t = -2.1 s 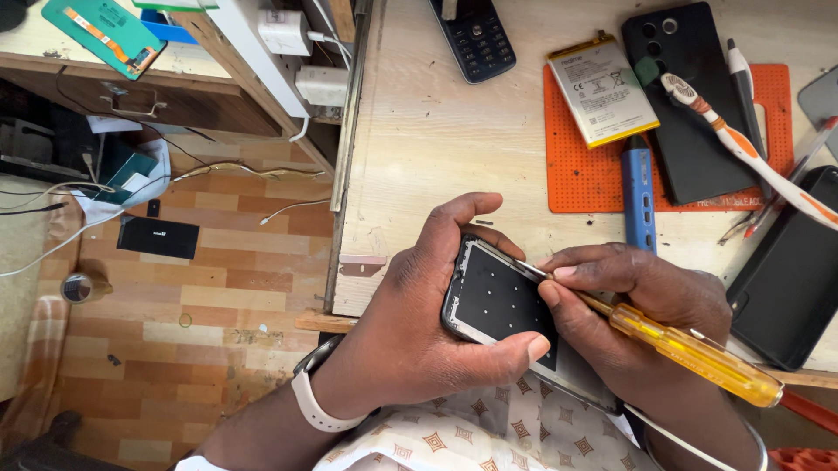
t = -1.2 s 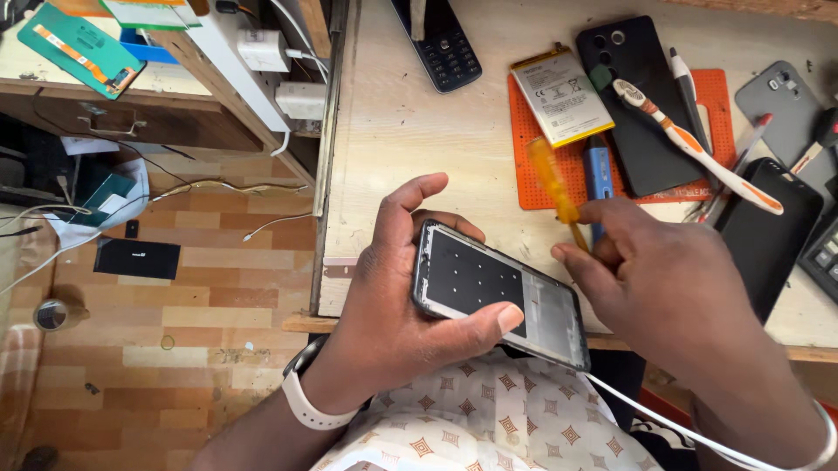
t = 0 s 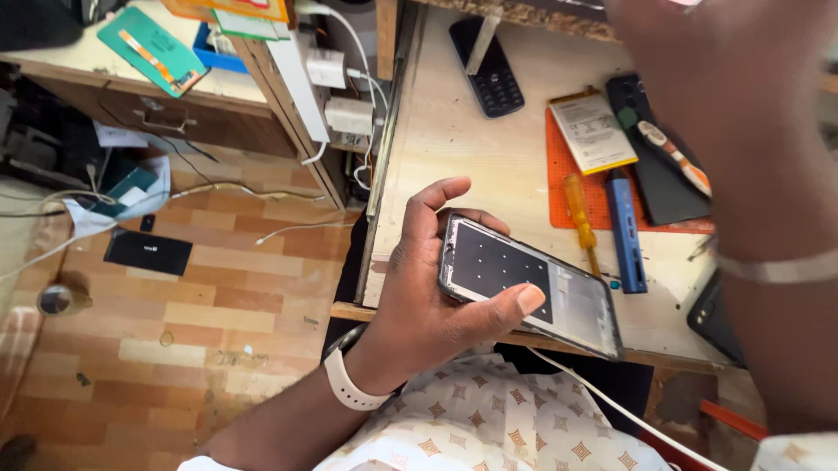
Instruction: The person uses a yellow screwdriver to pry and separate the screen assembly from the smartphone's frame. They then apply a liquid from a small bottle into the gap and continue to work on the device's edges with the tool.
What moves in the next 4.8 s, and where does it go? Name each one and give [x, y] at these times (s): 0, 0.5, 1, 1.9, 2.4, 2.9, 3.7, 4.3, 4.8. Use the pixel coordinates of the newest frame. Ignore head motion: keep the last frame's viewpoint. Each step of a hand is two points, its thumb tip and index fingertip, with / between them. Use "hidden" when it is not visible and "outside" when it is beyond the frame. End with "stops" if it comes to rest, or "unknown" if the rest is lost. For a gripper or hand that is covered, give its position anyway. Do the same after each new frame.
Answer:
black smartphone frame: [529, 285] [543, 297] [541, 303] [543, 294] [540, 299] [530, 289] [542, 303] [542, 291] [537, 293]
yellow screwdriver: [584, 233] [584, 233] [584, 233] [584, 233] [584, 233] [584, 233] [706, 253] [618, 311] [607, 324]
small light-blue bottle with black nozzle: hidden [583, 173] [567, 177] [590, 187] outside hidden hidden hidden hidden
left hand: [526, 298]/[468, 187] [553, 309]/[479, 188] [553, 308]/[481, 191] [554, 300]/[476, 187] [541, 302]/[471, 188] [537, 296]/[473, 188] [550, 315]/[488, 196] [548, 304]/[486, 194] [547, 309]/[491, 202]

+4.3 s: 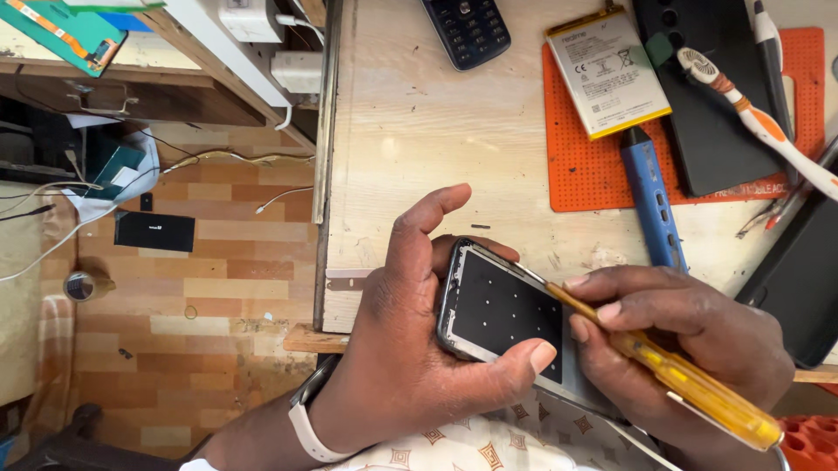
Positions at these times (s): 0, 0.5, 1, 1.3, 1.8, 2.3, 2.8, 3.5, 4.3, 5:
yellow screwdriver: [644, 353] [629, 364] [628, 365] [628, 366] [627, 363] [663, 357] [670, 315] [660, 325] [638, 332] [648, 349]
left hand: [539, 358]/[458, 188] [538, 367]/[469, 197] [537, 365]/[470, 200] [535, 364]/[471, 199] [535, 364]/[471, 201] [540, 369]/[472, 200] [545, 367]/[468, 193] [544, 369]/[470, 196] [543, 372]/[475, 204] [542, 363]/[471, 195]
right hand: [583, 331]/[614, 312] [573, 350]/[593, 317] [576, 350]/[599, 322] [573, 350]/[596, 318] [575, 353]/[594, 322] [589, 331]/[614, 295] [564, 291]/[579, 265] [560, 295]/[574, 282] [539, 295]/[551, 279] [543, 310]/[554, 285]

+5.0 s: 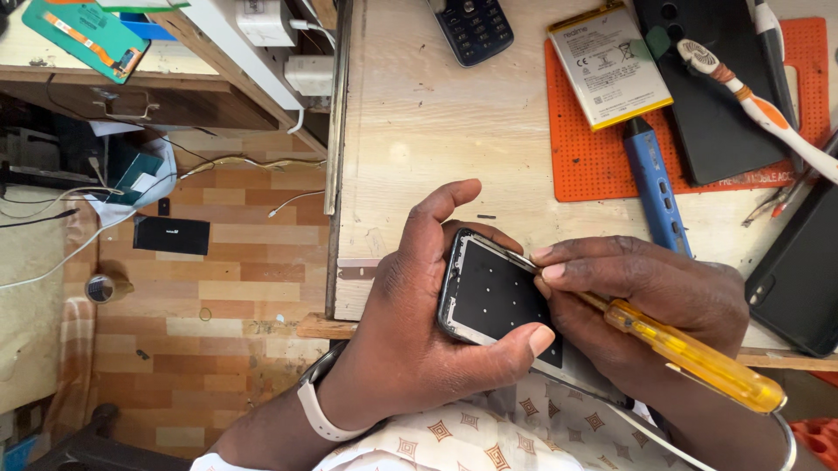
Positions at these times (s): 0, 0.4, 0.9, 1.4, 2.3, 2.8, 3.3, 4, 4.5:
yellow screwdriver: [646, 328] [629, 331] [608, 326] [636, 349] [618, 344] [625, 346] [622, 345] [654, 328] [640, 330]
right hand: [543, 296]/[553, 270] [535, 298]/[538, 274] [531, 283]/[532, 257] [537, 309]/[552, 281] [521, 304]/[536, 275] [523, 304]/[542, 280] [525, 298]/[538, 273] [541, 290]/[559, 267] [534, 292]/[548, 268]

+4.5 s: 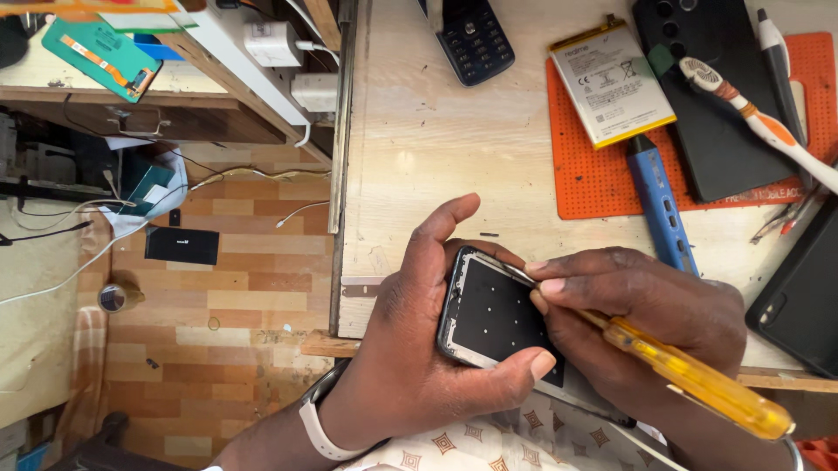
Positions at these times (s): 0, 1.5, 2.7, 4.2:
yellow screwdriver: [644, 347] [622, 345] [630, 349] [613, 343]
right hand: [538, 307]/[552, 283] [533, 299]/[543, 285] [527, 302]/[542, 281] [522, 294]/[525, 275]

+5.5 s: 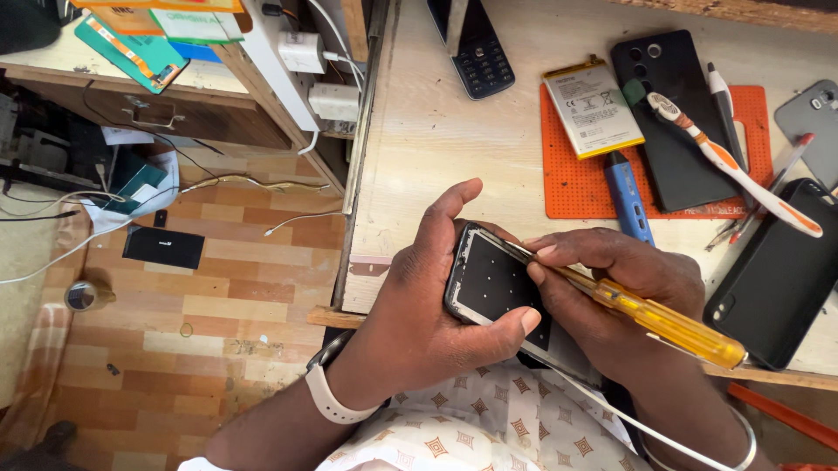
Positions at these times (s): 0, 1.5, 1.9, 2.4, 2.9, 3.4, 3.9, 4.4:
yellow screwdriver: [622, 301] [628, 295] [616, 295] [613, 296] [623, 293] [603, 292] [611, 294] [610, 287]

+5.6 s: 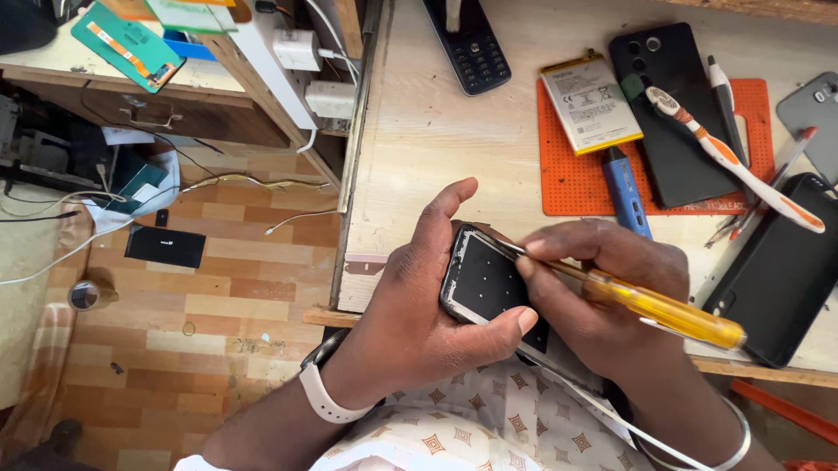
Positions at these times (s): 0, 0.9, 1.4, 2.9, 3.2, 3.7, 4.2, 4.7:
yellow screwdriver: [615, 289] [627, 299] [634, 303] [614, 307] [620, 308] [623, 313] [618, 312] [606, 305]
right hand: [529, 267]/[541, 254] [537, 270]/[547, 259] [541, 274]/[550, 263] [530, 275]/[543, 263] [532, 276]/[546, 267] [534, 278]/[549, 269] [531, 279]/[550, 270] [522, 273]/[537, 256]

